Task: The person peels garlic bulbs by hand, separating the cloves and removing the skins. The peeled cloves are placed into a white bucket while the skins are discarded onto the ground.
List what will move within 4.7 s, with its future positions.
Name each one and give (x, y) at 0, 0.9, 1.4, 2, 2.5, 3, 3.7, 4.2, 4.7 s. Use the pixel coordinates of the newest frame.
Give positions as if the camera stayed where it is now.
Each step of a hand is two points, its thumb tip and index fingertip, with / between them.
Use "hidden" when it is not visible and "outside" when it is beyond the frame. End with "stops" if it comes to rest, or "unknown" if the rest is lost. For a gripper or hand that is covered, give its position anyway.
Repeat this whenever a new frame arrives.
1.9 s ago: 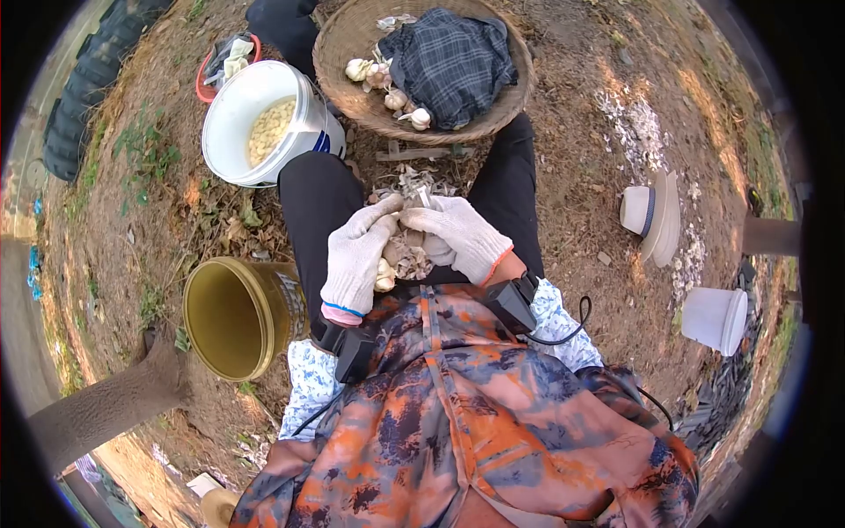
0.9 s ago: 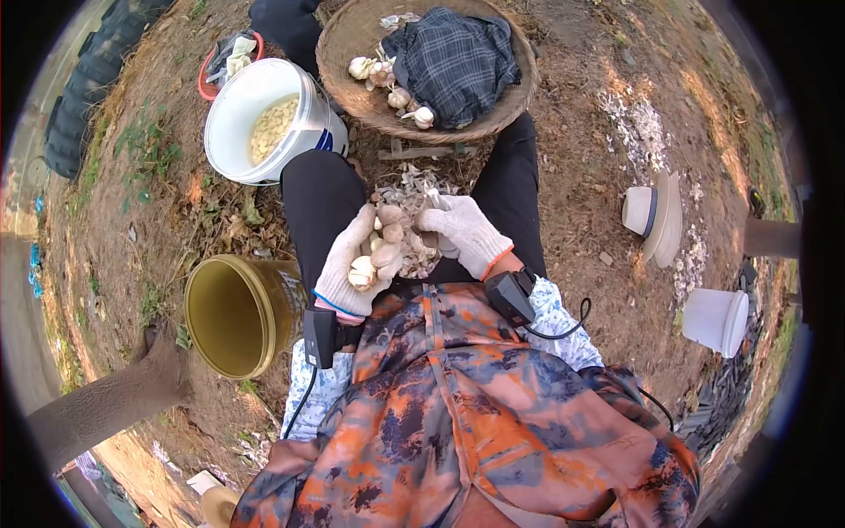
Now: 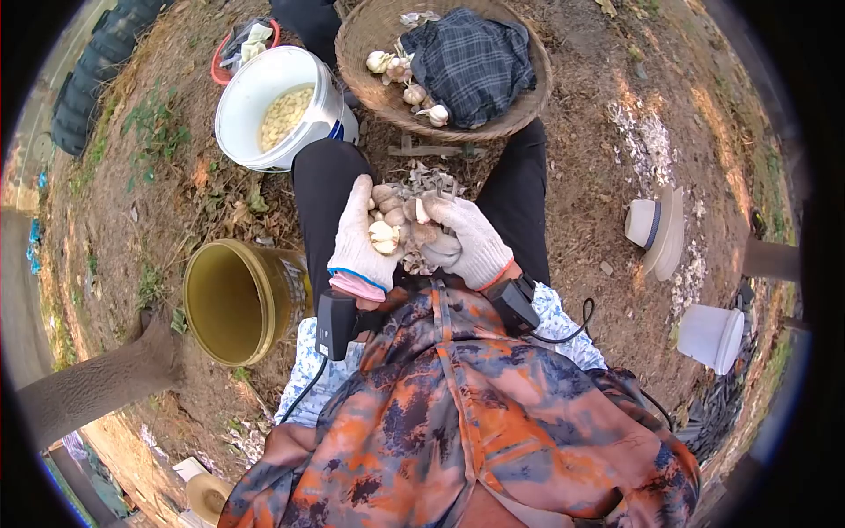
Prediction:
partly peeled garlic bulb: (383, 238) (383, 253) (382, 266) (376, 261) (373, 261) (369, 261) (394, 258) (394, 260) (384, 245)
small metal peeling knife: (434, 197) (425, 199) (410, 225) (418, 223) (416, 217) (435, 188) (453, 186) (456, 187) (440, 200)
left hand: (360, 178)/(380, 196) (384, 191)/(406, 195) (395, 205)/(413, 216) (393, 206)/(404, 199) (401, 226)/(411, 203) (400, 221)/(407, 201) (399, 191)/(424, 186) (409, 194)/(423, 204) (380, 188)/(403, 192)
right hand: (435, 205)/(422, 215) (431, 212)/(433, 202) (413, 236)/(416, 231) (430, 234)/(424, 244) (415, 231)/(431, 229) (440, 196)/(436, 213) (431, 203)/(421, 201) (440, 200)/(430, 200) (426, 219)/(433, 209)

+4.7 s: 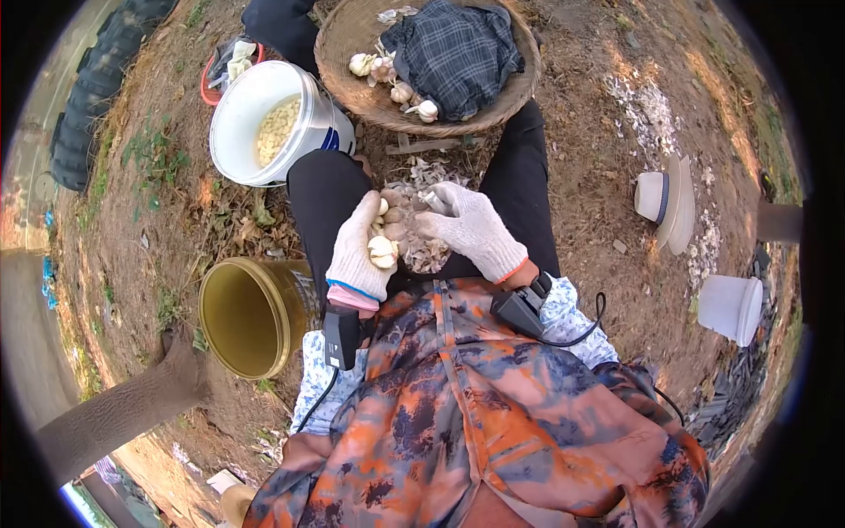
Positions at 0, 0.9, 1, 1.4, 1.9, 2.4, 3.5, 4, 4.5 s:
partly peeled garlic bulb: (382, 252) (385, 242) (386, 241) (387, 248) (387, 255) (389, 263) (378, 269) (377, 268) hidden
small metal peeling knife: (432, 201) (405, 219) (404, 222) (401, 234) (446, 187) (431, 192) (409, 216) stops
left hand: (371, 195)/(395, 196) (356, 191)/(380, 195) (356, 191)/(379, 198) (369, 195)/(392, 209) (380, 195)/(396, 212) (398, 208)/(415, 216) (391, 213)/(404, 212) (389, 211)/(393, 207) (390, 222)/(393, 207)
right hand: (419, 222)/(427, 210) (395, 247)/(402, 224) (399, 249)/(404, 226) (394, 261)/(395, 236) (430, 199)/(422, 204) (420, 199)/(424, 171) (417, 235)/(413, 223) (414, 225)/(418, 234) (410, 229)/(417, 219)

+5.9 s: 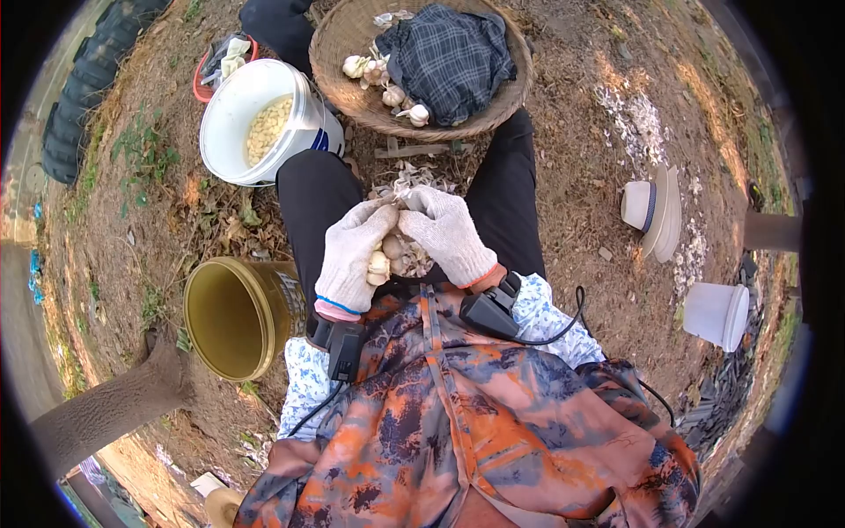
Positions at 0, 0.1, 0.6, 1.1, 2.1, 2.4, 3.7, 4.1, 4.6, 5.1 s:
partly peeled garlic bulb: (379, 268) (372, 268) (367, 267) (366, 272) (364, 274) (358, 276) (377, 240) (383, 235) (405, 214) (407, 208)
small metal peeling knife: (404, 201) (416, 195) (400, 208) (400, 215) (392, 224) (396, 221) (402, 214) (401, 223) (424, 200) (426, 195)
left hand: (388, 211)/(399, 209) (380, 209)/(394, 209) (375, 213)/(383, 198) (378, 217)/(390, 207) (375, 221)/(389, 209) (362, 212)/(386, 207) (354, 189)/(375, 196) (356, 201)/(379, 204) (361, 195)/(386, 199) (316, 132)/(336, 152)
right hand: (403, 213)/(403, 211) (406, 211)/(399, 212) (408, 216)/(404, 227) (401, 226)/(406, 232) (396, 230)/(406, 247) (395, 231)/(401, 236) (386, 241)/(383, 217) (386, 249)/(385, 218) (418, 217)/(409, 194) (418, 210)/(414, 200)

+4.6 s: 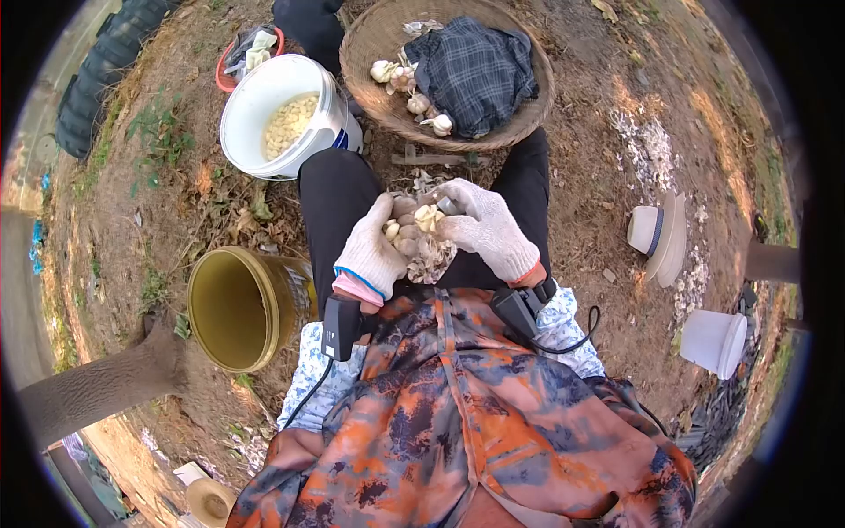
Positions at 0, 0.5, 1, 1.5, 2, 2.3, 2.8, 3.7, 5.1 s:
partly peeled garlic bulb: (428, 218) (432, 212) (426, 219) (420, 240) (408, 242) (393, 241) (385, 245) (368, 240) (390, 237)
small metal peeling knife: (448, 206) (451, 201) (455, 201) (466, 190) (441, 190) (419, 214) (417, 224) (421, 227) (466, 196)
left hand: (385, 197)/(409, 202) (349, 129)/(365, 152) (423, 184)/(421, 200) (423, 199)/(441, 197) (417, 197)/(437, 199) (400, 191)/(418, 202) (401, 199)/(419, 212) (376, 196)/(399, 196) (388, 196)/(415, 201)
right hand: (441, 222)/(433, 199) (442, 215)/(439, 206) (430, 209)/(434, 210) (444, 199)/(434, 192) (441, 203)/(439, 183) (427, 226)/(427, 218) (424, 235)/(422, 223) (435, 237)/(427, 242) (451, 213)/(451, 214)

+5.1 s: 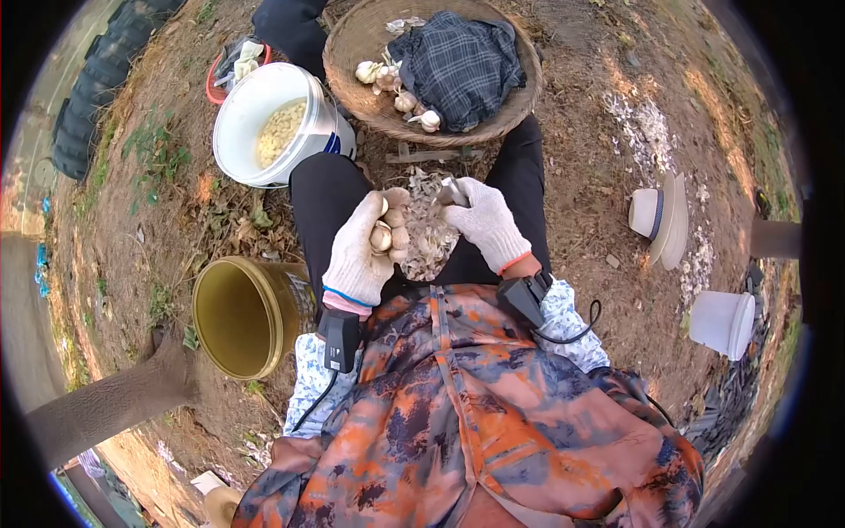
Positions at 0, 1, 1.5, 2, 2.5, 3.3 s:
partly peeled garlic bulb: (380, 238) (398, 249) (380, 253) (374, 253) (374, 259) (395, 257)
small metal peeling knife: (454, 191) (443, 195) (418, 218) (407, 224) (404, 233) (424, 202)
left hand: (375, 197)/(403, 200) (396, 200)/(416, 210) (387, 203)/(402, 216) (384, 205)/(396, 219) (386, 214)/(402, 223) (402, 209)/(407, 208)
right hand: (440, 209)/(441, 211) (426, 203)/(415, 201) (420, 234)/(423, 218) (407, 239)/(410, 229) (414, 245)/(412, 232) (415, 220)/(414, 224)

